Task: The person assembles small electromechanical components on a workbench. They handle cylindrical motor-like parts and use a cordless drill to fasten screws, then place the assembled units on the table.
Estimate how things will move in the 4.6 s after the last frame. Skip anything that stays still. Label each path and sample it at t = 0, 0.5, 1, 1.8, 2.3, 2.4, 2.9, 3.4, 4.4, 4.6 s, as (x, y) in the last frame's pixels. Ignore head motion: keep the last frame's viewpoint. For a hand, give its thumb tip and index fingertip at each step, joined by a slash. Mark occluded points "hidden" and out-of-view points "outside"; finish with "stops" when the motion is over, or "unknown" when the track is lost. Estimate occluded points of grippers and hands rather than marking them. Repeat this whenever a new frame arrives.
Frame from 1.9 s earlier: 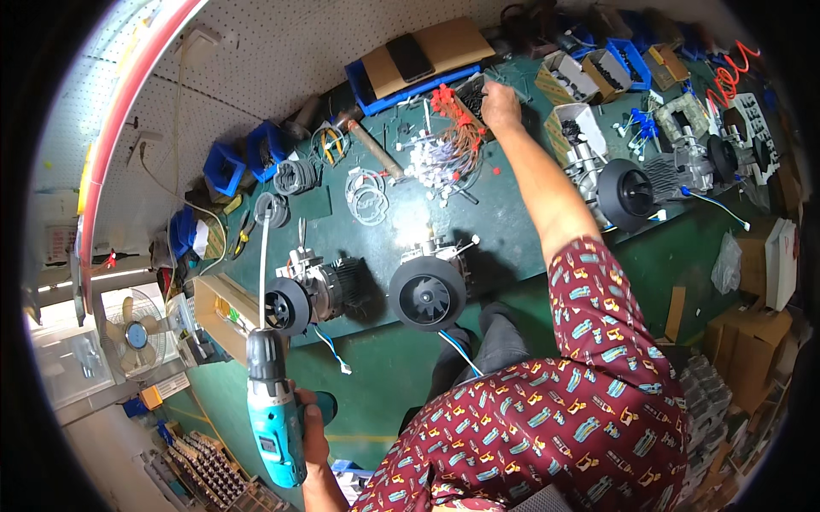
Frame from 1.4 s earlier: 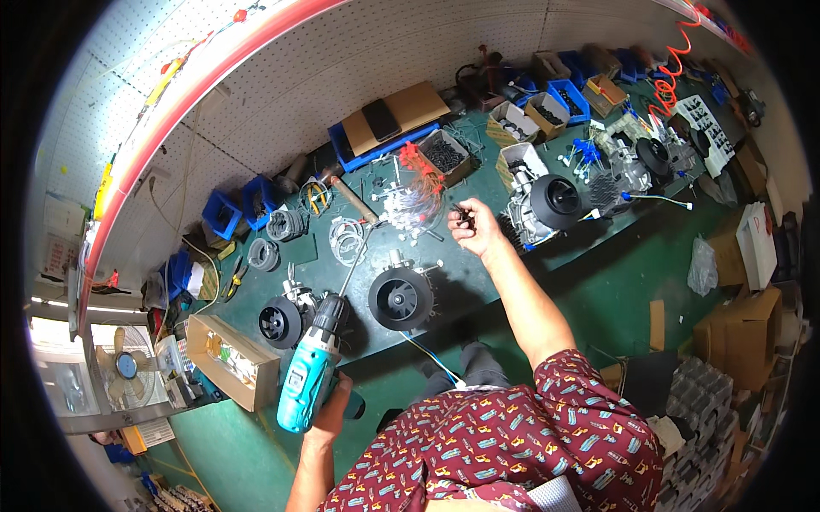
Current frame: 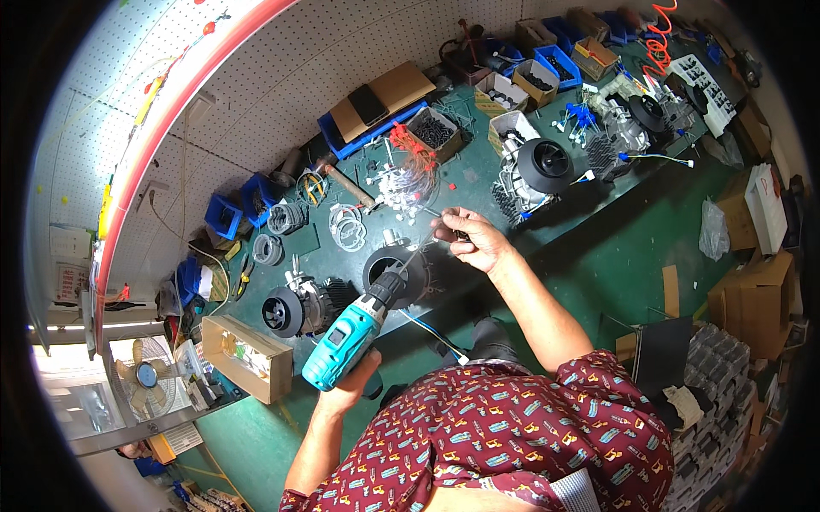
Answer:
teal cordless drill: (347, 339) (329, 335) (303, 287) (309, 242) (344, 247) (343, 247) (343, 244) (357, 245) (315, 399) (313, 402)
handful of small black screws: (460, 236) (459, 239) hidden hidden hidden hidden hidden hidden (451, 319) (442, 324)
left hand: (375, 356)/(370, 334) (352, 352)/(350, 339) (320, 324)/(317, 300) (313, 283)/(317, 250) (340, 283)/(348, 253) (338, 283)/(347, 252) (341, 281)/(354, 249) (353, 282)/(359, 252) (337, 424)/(335, 402) (336, 425)/(335, 404)
right hand: (448, 217)/(446, 215) (445, 222)/(443, 219) (430, 234)/(427, 235) (415, 266)/(405, 245) (415, 267)/(407, 250) (414, 267)/(407, 249) (414, 265)/(407, 247) (412, 266)/(405, 247) (446, 295)/(441, 298) (432, 302)/(429, 302)

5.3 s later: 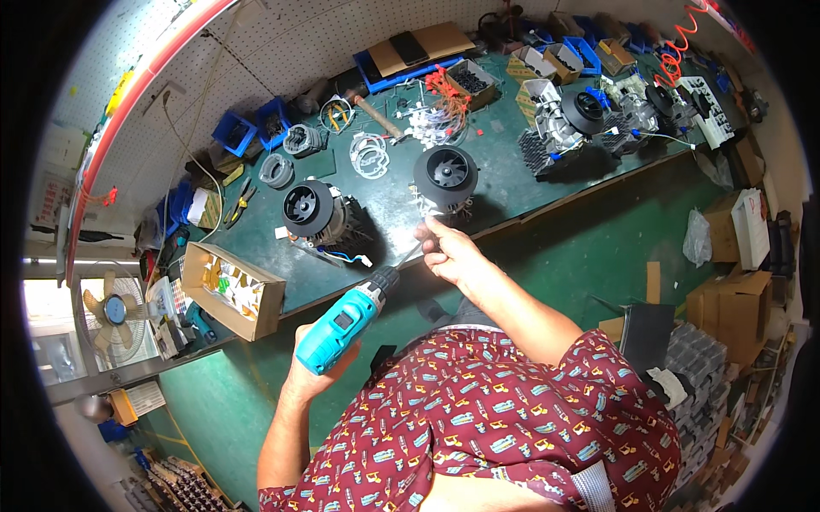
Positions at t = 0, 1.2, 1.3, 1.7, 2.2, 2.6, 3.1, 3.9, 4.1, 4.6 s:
teal cordless drill: (342, 326) (337, 284) (341, 260) (374, 173) (382, 171) (390, 169) (397, 161) (382, 292) stops
left hand: (356, 347)/(351, 335) (346, 310)/(342, 292) (342, 291)/(339, 270) (368, 221)/(380, 178) (372, 219)/(387, 177) (374, 211)/(382, 192) (397, 219)/(388, 198) (412, 325)/(404, 296) stops
right hand: (429, 219)/(424, 227) (460, 222)/(460, 223) (473, 217)/(476, 214) (467, 210)/(473, 206) (467, 210)/(472, 205) (465, 209)/(469, 205) (465, 211)/(470, 205) (478, 205)/(478, 212) (478, 204)/(467, 204) (465, 208)/(462, 210)

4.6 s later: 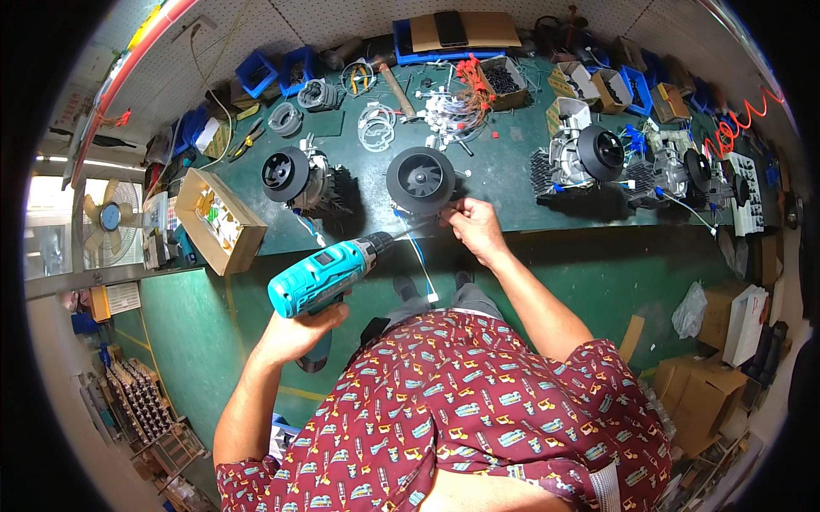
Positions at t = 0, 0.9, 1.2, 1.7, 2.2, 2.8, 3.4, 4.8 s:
teal cordless drill: (323, 278) (341, 252) (340, 249) (403, 202) (415, 200) (365, 220) (318, 268) (290, 268)
handful of small black screws: hidden hidden hidden hidden hidden hidden (498, 211) (476, 188)
left hand: (342, 313)/(344, 285) (355, 289)/(360, 257) (354, 287)/(357, 252) (372, 239)/(372, 217) (390, 236)/(384, 219) (384, 270)/(389, 222) (344, 302)/(345, 272) (310, 299)/(316, 266)
right hand: (444, 211)/(442, 212) (434, 219)/(445, 215) (434, 218)/(444, 216) (435, 220)/(444, 219) (433, 220)/(443, 220) (471, 214)/(464, 207) (493, 192)/(482, 188) (466, 159)/(468, 155)

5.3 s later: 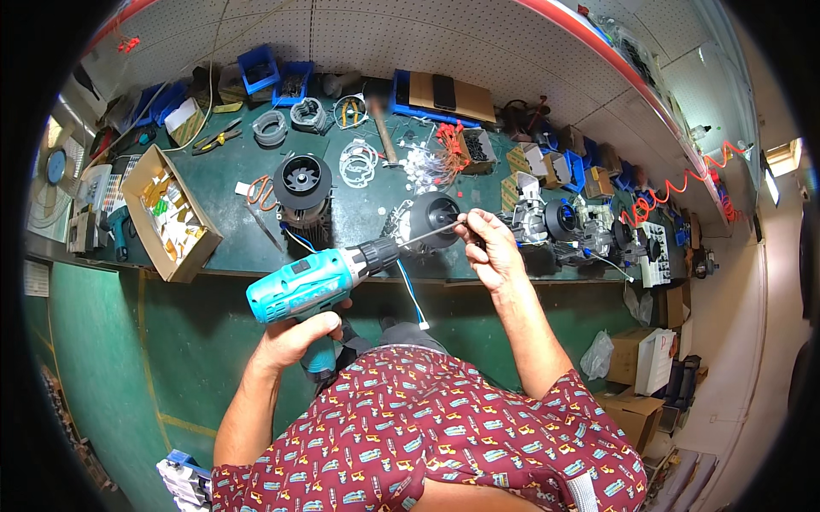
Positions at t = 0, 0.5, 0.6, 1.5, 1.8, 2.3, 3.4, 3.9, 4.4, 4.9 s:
teal cordless drill: (309, 287) (311, 299) (307, 287) (400, 136) (422, 135) (455, 152) (385, 92) (191, 251) (185, 232) (193, 199)
handful of small black screws: (475, 239) hidden hidden hidden hidden hidden hidden (404, 269) (364, 228) (368, 206)
left hand: (335, 320)/(338, 286) (333, 331)/(332, 305) (331, 322)/(329, 295) (378, 184)/(355, 177) (396, 179)/(371, 170) (422, 182)/(401, 175) (408, 146)/(395, 125) (209, 294)/(215, 262) (201, 275)/(211, 241) (208, 240)/(218, 212)
right hand: (473, 216)/(473, 214) (464, 219)/(464, 217) (458, 213)/(459, 212) (413, 196)/(414, 200) (413, 188)/(409, 183) (420, 209)/(422, 209) (460, 190)/(454, 190) (401, 244)/(393, 232) (368, 199)/(354, 200) (371, 181)/(358, 183)

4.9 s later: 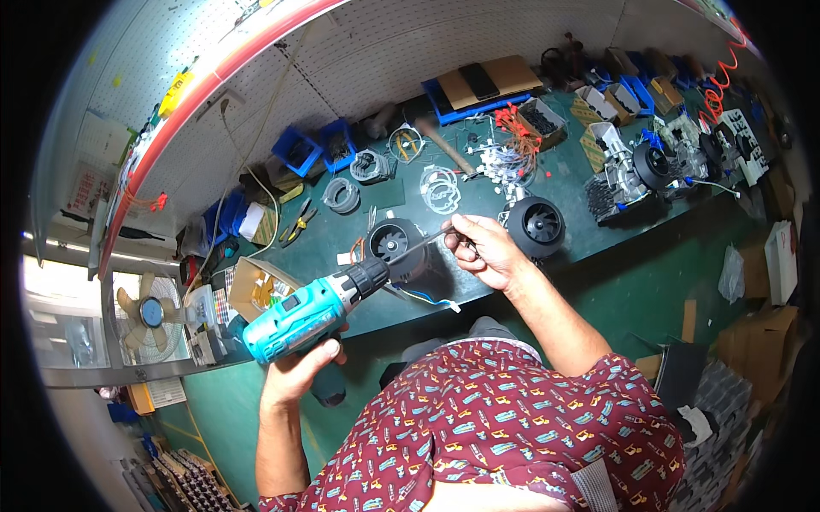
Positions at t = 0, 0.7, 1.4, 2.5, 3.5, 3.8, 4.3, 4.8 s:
teal cordless drill: (304, 319) (279, 256) (330, 193) (342, 207) (254, 279) (264, 337) (278, 344) (280, 341)
left hand: (334, 347)/(332, 316) (301, 289)/(307, 275) (336, 231)/(335, 205) (348, 239)/(352, 215) (280, 309)/(278, 287) (284, 360)/(283, 340) (295, 367)/(296, 349) (296, 363)/(296, 350)
right hand: (458, 220)/(447, 227) (437, 212)/(427, 213) (421, 241)/(408, 230) (410, 252)/(409, 235) (463, 249)/(461, 250) (450, 310)/(446, 310) (396, 289)/(391, 295) (395, 288)/(389, 292)

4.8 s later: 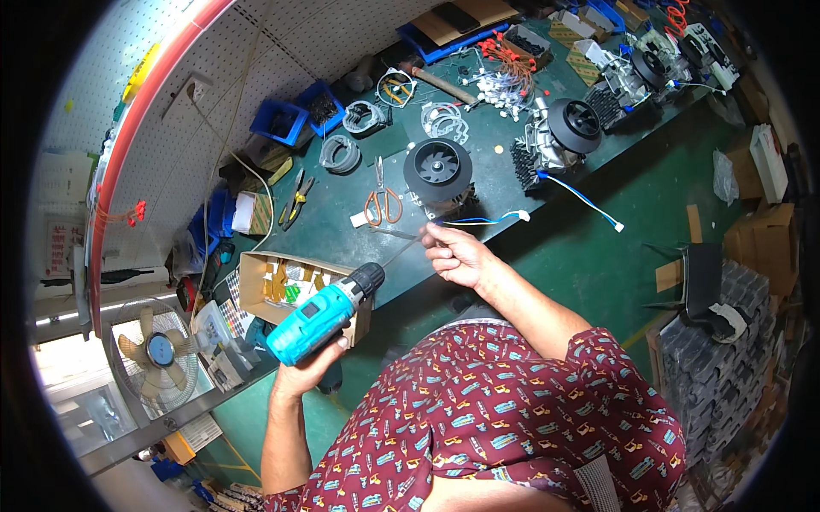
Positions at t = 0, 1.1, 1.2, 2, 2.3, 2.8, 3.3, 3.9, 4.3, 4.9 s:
teal cordless drill: (316, 323) (364, 195) (366, 192) (379, 199) (385, 206) (352, 213) (323, 261) (368, 246) (376, 238) (378, 222)
left hand: (343, 343)/(339, 328) (359, 243)/(373, 205) (359, 241)/(373, 204) (369, 246)/(378, 218) (380, 252)/(388, 220) (367, 265)/(374, 224) (357, 302)/(347, 275) (399, 284)/(391, 259) (410, 272)/(403, 245) (405, 265)/(407, 223)
right hand: (433, 226)/(426, 232) (475, 198)/(473, 187) (475, 197)/(474, 188) (476, 197)/(475, 190) (474, 197)/(474, 189) (504, 176)/(500, 181) (489, 184)/(483, 183) (498, 180)/(490, 177) (500, 183)/(494, 178) (491, 184)/(484, 183)

